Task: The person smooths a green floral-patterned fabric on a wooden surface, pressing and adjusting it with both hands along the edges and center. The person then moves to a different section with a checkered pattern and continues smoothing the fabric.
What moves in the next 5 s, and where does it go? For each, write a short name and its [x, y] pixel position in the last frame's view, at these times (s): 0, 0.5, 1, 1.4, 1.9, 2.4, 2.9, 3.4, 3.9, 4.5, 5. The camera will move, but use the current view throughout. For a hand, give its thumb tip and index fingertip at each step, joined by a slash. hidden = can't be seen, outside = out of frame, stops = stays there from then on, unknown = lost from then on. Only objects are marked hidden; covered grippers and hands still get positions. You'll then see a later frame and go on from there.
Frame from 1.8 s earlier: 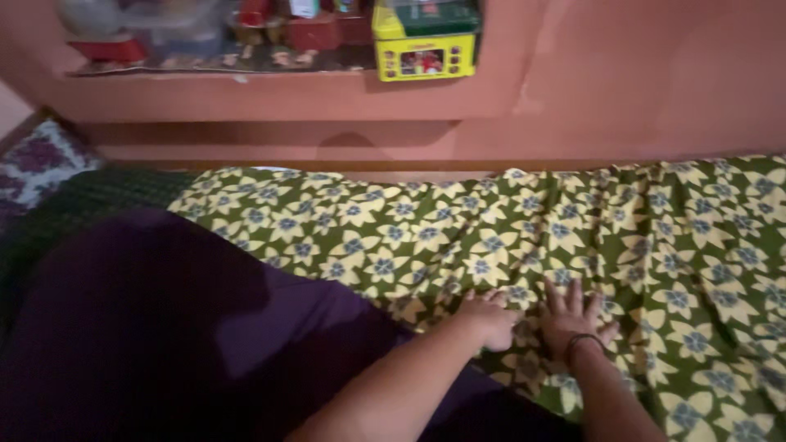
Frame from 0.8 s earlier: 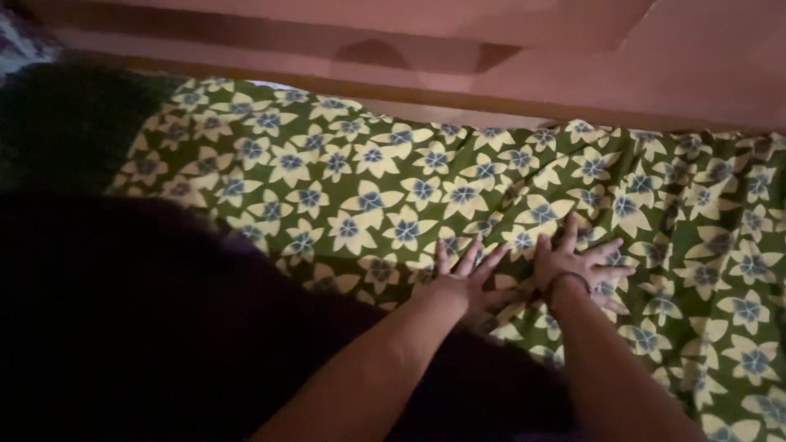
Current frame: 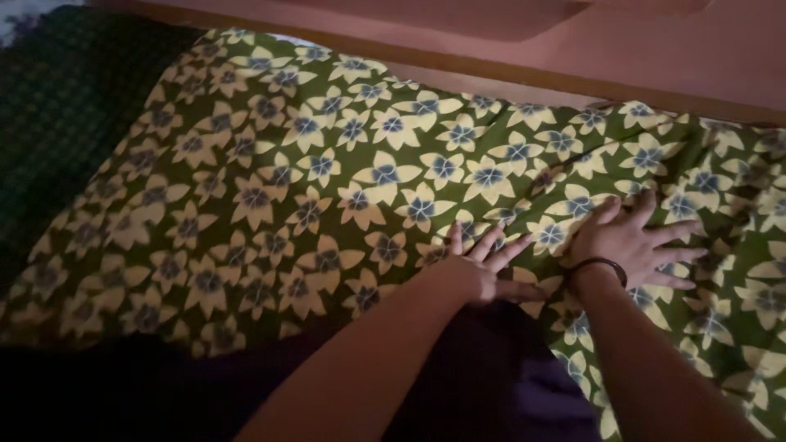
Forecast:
dark green checkered sheet: [74, 110] [74, 110] [74, 110] [74, 110] [74, 110] [74, 110] [74, 110] [74, 110] [74, 110] outside outside
left hand: [531, 304]/[539, 261] [482, 291]/[542, 281] [553, 304]/[562, 273] [459, 260]/[472, 256] [118, 207]/[143, 178] [61, 172]/[50, 158] [83, 184]/[63, 160] [59, 173]/[17, 148] [14, 160]/outside outside outside
right hand: [619, 197]/[655, 192] [625, 200]/[652, 189] [629, 197]/[654, 194] [552, 189]/[572, 184] [260, 168]/[277, 178] [155, 151]/[190, 145] [142, 165]/[183, 143] [145, 144]/[171, 119] [165, 140]/[183, 126] [164, 139]/[181, 124] [103, 118]/[100, 104]

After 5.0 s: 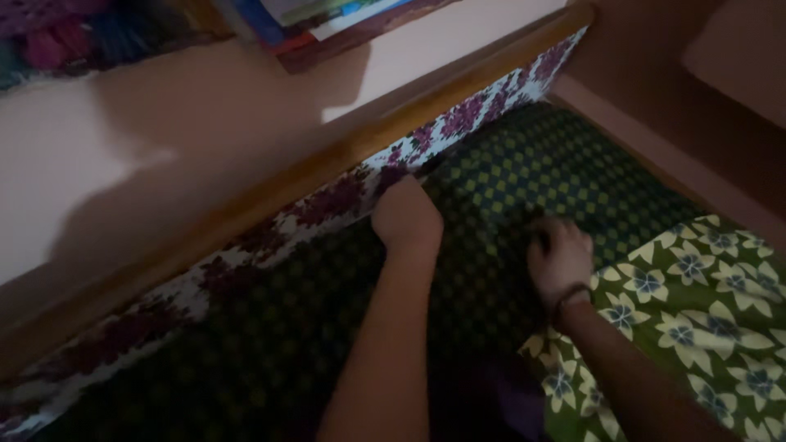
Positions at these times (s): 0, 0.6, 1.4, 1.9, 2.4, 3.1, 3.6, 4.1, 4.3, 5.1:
dark green checkered sheet: [332, 307] [307, 326] [312, 330] [322, 330] [318, 329] [325, 317] [329, 309] [325, 318] [321, 320] [318, 325]
left hand: [412, 189]/[414, 188] [425, 166]/[431, 163] [416, 155]/[419, 147] [415, 152]/[416, 146] [417, 142]/[420, 131] [418, 172]/[416, 179] [434, 194]/[433, 188] [430, 225]/[405, 200] [426, 220]/[404, 206] [443, 212]/[402, 201]
right hand: [537, 241]/[536, 225] [479, 172]/[454, 145] [488, 170]/[473, 148] [479, 122]/[481, 109] [476, 155]/[461, 142] [556, 99]/[559, 96] [503, 103]/[507, 95] [445, 186]/[449, 159] [437, 186]/[456, 163] [443, 171]/[448, 162]

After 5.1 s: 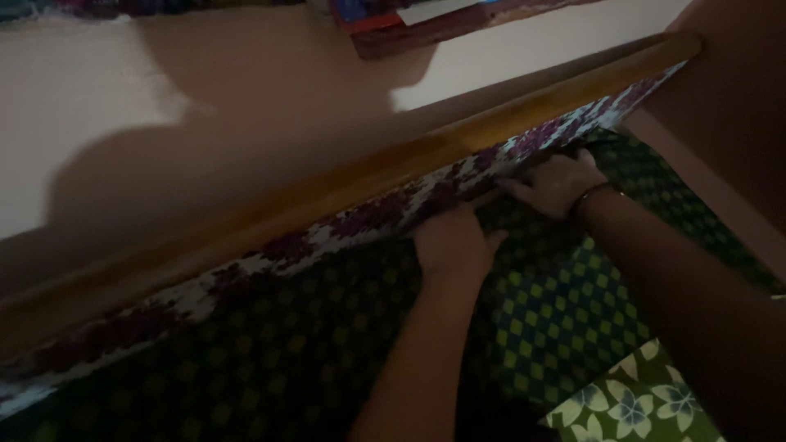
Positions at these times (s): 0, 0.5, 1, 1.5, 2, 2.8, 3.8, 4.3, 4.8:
dark green checkered sheet: [356, 331] [361, 329] [369, 315] [369, 321] [355, 320] [354, 338] stops
left hand: [507, 235]/[462, 213] [488, 245]/[468, 214] [492, 250]/[465, 213] [486, 254]/[456, 215] [482, 242]/[456, 221] [524, 222]/[517, 208] outside outside outside
right hand: [509, 188]/[512, 179] [552, 149]/[560, 149] [559, 150]/[568, 134] [563, 147]/[571, 133] [551, 169]/[557, 148] [517, 220]/[513, 198] outside outside outside

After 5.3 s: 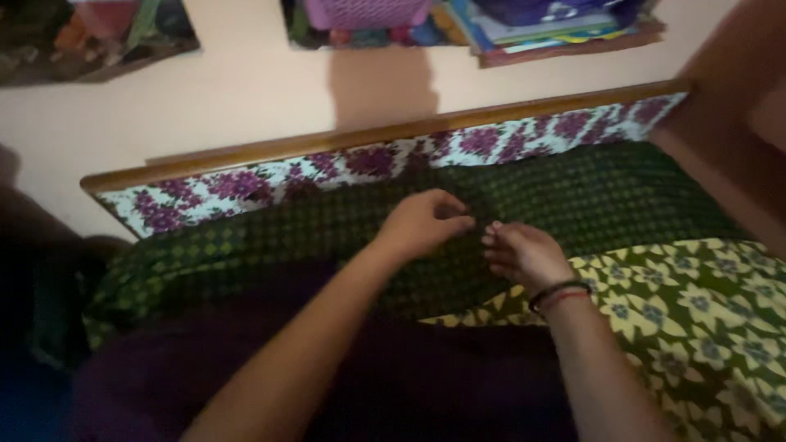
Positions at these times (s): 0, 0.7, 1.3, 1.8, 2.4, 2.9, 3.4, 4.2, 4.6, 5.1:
dark green checkered sheet: [362, 233] [362, 233] [371, 236] [364, 232] [368, 236] [363, 224] [374, 237] [383, 242] [390, 237] [355, 241]
left hand: [470, 222]/[456, 208] [362, 216]/[353, 195] [344, 199]/[335, 198] [322, 185]/[313, 167] [329, 188]/[328, 181] [312, 173]/[308, 164] [350, 207]/[321, 197] [354, 219]/[322, 217] [349, 218]/[314, 197] [289, 239]/[272, 224]
right hand: [496, 220]/[487, 232] [430, 192]/[435, 192] [431, 185]/[438, 176] [429, 173]/[431, 168] [408, 194]/[411, 176] [404, 172]/[407, 160] [400, 187]/[409, 172] [390, 187]/[409, 190] [397, 189]/[408, 178] [354, 230]/[354, 205]

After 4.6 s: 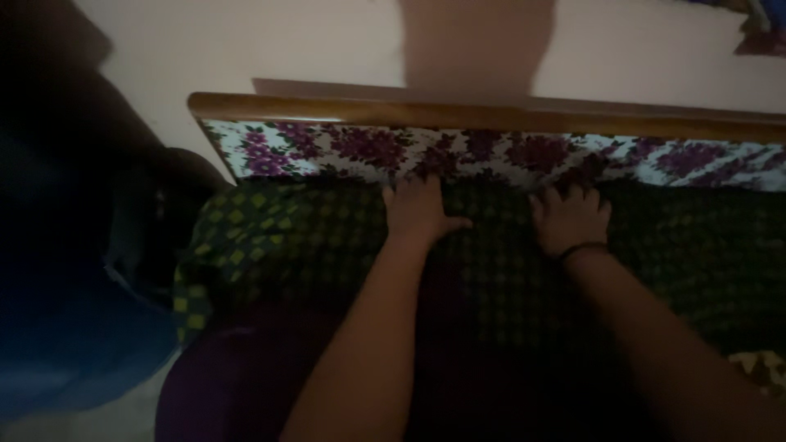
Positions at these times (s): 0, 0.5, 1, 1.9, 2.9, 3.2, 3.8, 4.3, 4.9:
dark green checkered sheet: [510, 264] [470, 257] [463, 254] [439, 246] [450, 233] [457, 232] [512, 251] [590, 259] [590, 259]
left hand: [471, 230]/[429, 186] [392, 239]/[371, 207] [285, 217]/[282, 196] [281, 201]/[258, 199] [304, 234]/[290, 206] [319, 245]/[300, 210] [336, 205]/[313, 184] [444, 287]/[420, 260] [768, 404]/[696, 311]
right hand: [536, 203]/[550, 191] [469, 244]/[476, 211] [368, 232]/[367, 198] [319, 207]/[361, 210] [337, 215]/[353, 183] [334, 211]/[349, 178] [391, 269]/[404, 223] [491, 315]/[521, 278] outside

